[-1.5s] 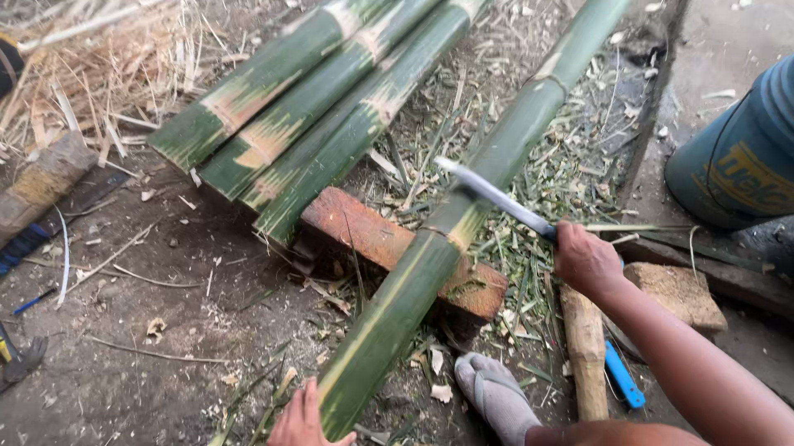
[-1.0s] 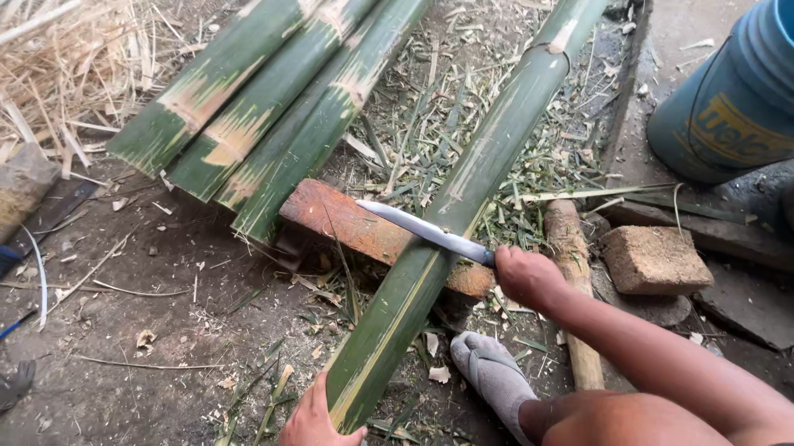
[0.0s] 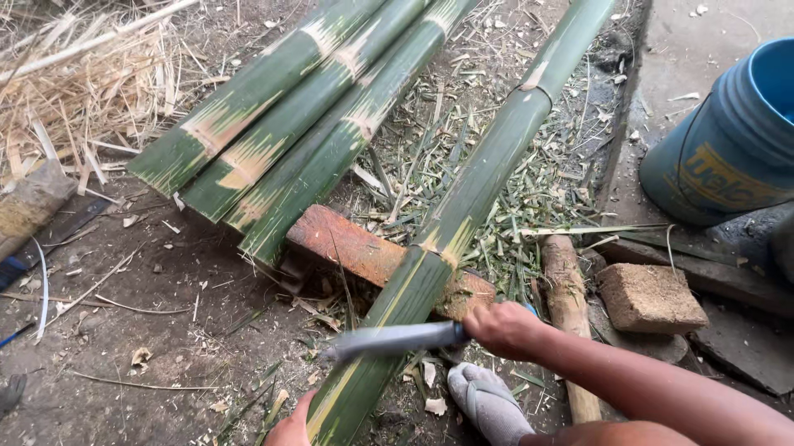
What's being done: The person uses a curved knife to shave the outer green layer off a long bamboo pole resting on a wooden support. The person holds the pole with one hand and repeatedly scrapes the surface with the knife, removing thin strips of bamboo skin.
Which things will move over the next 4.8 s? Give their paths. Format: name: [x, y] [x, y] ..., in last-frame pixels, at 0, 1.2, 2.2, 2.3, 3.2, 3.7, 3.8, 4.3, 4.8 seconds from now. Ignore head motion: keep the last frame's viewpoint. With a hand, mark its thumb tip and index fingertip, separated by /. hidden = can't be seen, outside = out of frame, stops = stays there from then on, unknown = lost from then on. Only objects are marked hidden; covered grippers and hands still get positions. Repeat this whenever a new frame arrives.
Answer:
curved knife with blue-black handle: [416, 337] [432, 343] [438, 286] [426, 348] [488, 303] [474, 307] [468, 299] [475, 241] [412, 309]
long green bamboo pole: [454, 229] [466, 244] [465, 240] [465, 241] [458, 233] [447, 233] [432, 225] [451, 230] [449, 232]
left hand: [338, 441]/[309, 387] outside/[329, 390] [363, 445]/[334, 388] [362, 445]/[335, 386] [352, 442]/[330, 389] [345, 442]/[310, 382] [342, 440]/[303, 380] [362, 444]/[320, 382] [370, 445]/[328, 387]
right hand: [478, 305]/[491, 302] [496, 326]/[503, 324] [505, 296]/[516, 295] [498, 323]/[503, 317] [493, 319]/[498, 334] [469, 324]/[479, 335] [470, 322]/[478, 333] [514, 288]/[526, 283] [480, 310]/[490, 309]

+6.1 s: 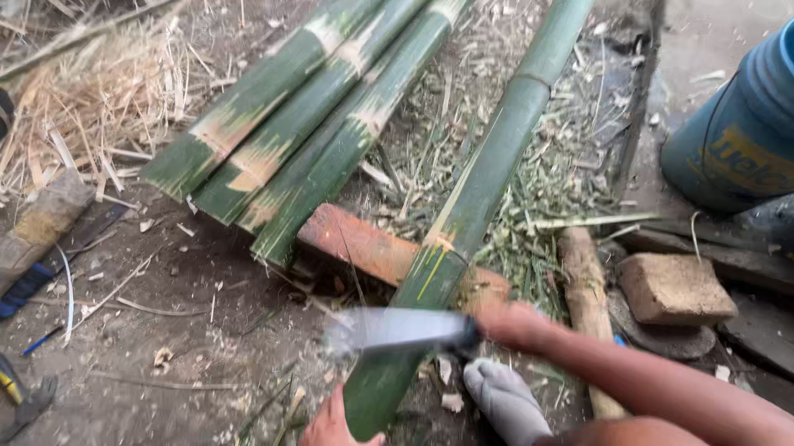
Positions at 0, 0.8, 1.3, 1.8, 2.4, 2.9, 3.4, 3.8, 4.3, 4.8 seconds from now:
curved knife with blue-black handle: [422, 328] [415, 273] [416, 297] [478, 192] [429, 259] [501, 197] [520, 206] [496, 213] [457, 239] [443, 290]
long green bamboo pole: [457, 225] [449, 220] [445, 214] [447, 214] [456, 215] [446, 208] [465, 209] [447, 226] [445, 231] [456, 255]
left hand: [373, 432]/[331, 375] [366, 437]/[322, 381] [368, 426]/[320, 371] [360, 432]/[319, 372] [355, 431]/[329, 370] [343, 389]/[317, 337] [466, 260]/[425, 218] [388, 365]/[377, 326] [411, 366]/[366, 310] outside/[329, 396]
right hand: [487, 298]/[493, 295] [474, 296]/[481, 294] [482, 280]/[491, 280] [507, 255]/[515, 258] [497, 279]/[508, 276] [521, 239]/[536, 241] [522, 258]/[532, 262] [517, 265]/[529, 257] [502, 282]/[507, 266] [498, 313]/[485, 307]

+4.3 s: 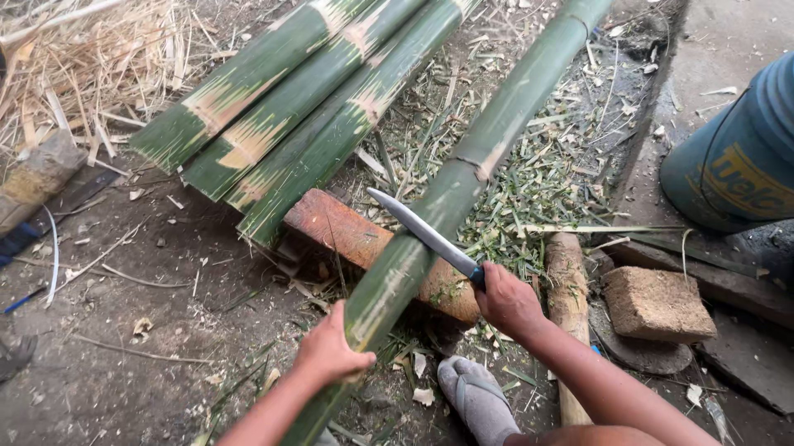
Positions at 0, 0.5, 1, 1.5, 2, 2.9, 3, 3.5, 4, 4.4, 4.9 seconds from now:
curved knife with blue-black handle: [437, 243] [417, 293] [440, 248] [496, 197] [524, 183] [432, 247] [464, 229] [548, 167] [532, 193] [518, 216] [429, 275]
long green bamboo pole: [426, 233] [441, 260] [434, 263] [439, 264] [439, 262] [440, 262] [440, 266] [443, 257] [443, 264] [444, 269] [435, 284]
left hand: [374, 366]/[339, 304] outside/[296, 385] outside/[301, 389] outside/[291, 396] outside/[286, 406] outside/[294, 400] [327, 444]/[293, 398] outside/[295, 407] stops
right hand: [478, 291]/[485, 276] [467, 323]/[457, 314] [478, 276]/[478, 280] [492, 246]/[494, 252] [502, 247]/[503, 251] [474, 279]/[470, 276] [484, 263]/[484, 268] [521, 228]/[521, 236] [512, 240]/[513, 239] [494, 272]/[499, 278] [461, 305]/[461, 306]

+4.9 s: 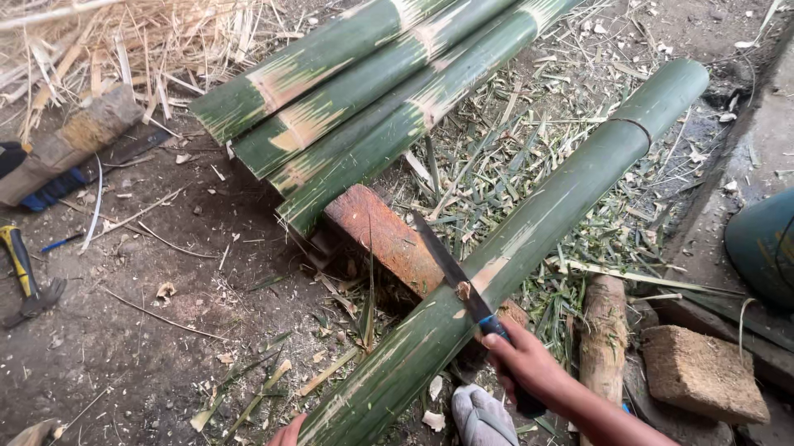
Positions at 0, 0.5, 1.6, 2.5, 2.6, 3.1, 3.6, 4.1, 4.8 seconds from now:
curved knife with blue-black handle: [466, 291] [449, 301] [437, 314] outside outside [381, 441] [479, 265] [461, 277] [514, 224]
long green bamboo pole: [462, 295] [469, 293] [446, 303] [446, 303] [446, 303] [446, 303] [446, 303] [466, 281] [471, 274]
thin green strip of bamboo skin: hidden hidden [354, 359] [329, 248] [326, 235] [310, 167] [365, 156] [402, 180] [402, 180]
left hand: [323, 443]/[308, 396] [331, 437]/[309, 393] [317, 387]/[313, 387] [237, 383]/[235, 413] [219, 397]/[215, 422] [207, 320]/[164, 306] [352, 439]/[322, 354] outside/[322, 374] outside/[321, 377]
right hand: [496, 329]/[495, 329] [476, 361]/[485, 349] [458, 374]/[461, 374] outside outside outside [532, 338]/[535, 297] [515, 349]/[522, 343] [569, 284]/[574, 289]

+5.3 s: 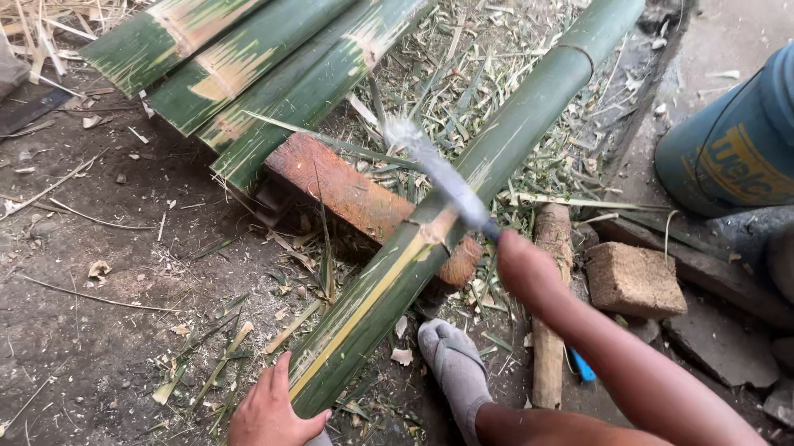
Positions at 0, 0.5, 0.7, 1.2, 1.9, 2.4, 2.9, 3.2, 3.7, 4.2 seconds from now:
curved knife with blue-black handle: [452, 188] [507, 156] [379, 333] [458, 192] [546, 164] [402, 249] [375, 333] [377, 349] [383, 309] [477, 171]
left hand: [319, 416]/[279, 357] [325, 422]/[283, 359] [329, 415]/[285, 350] [327, 422]/[286, 358] [328, 420]/[301, 360] [336, 413]/[290, 344] [335, 410]/[290, 344] [333, 411]/[288, 347] [330, 411]/[285, 346] [328, 408]/[287, 341]
right hand: [498, 263]/[510, 267] [534, 233]/[542, 237] [463, 319]/[464, 316] [516, 246]/[517, 250] [554, 228]/[569, 234] [470, 284]/[473, 282] [456, 318]/[462, 313] [461, 317]/[466, 315] [465, 283]/[470, 296] [495, 241]/[505, 250]

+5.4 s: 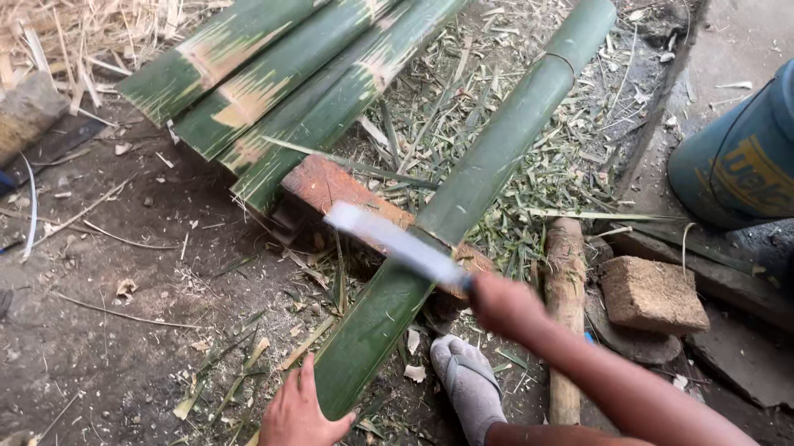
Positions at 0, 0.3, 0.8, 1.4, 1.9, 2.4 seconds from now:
curved knife with blue-black handle: [413, 253] [420, 238] [409, 264] [468, 183] [423, 241] [496, 193]
long green bamboo pole: [431, 240] [426, 243] [431, 236] [434, 233] [436, 234] [443, 231]
left hand: [349, 419]/[302, 354] [350, 411]/[303, 349] [344, 411]/[302, 351] [343, 410]/[303, 349] [344, 402]/[313, 343] [318, 378]/[330, 355]
right hand: [478, 292]/[489, 298] [470, 285]/[481, 291] [481, 287]/[490, 291] [503, 248]/[513, 259] [477, 281]/[484, 280] [521, 251]/[535, 254]

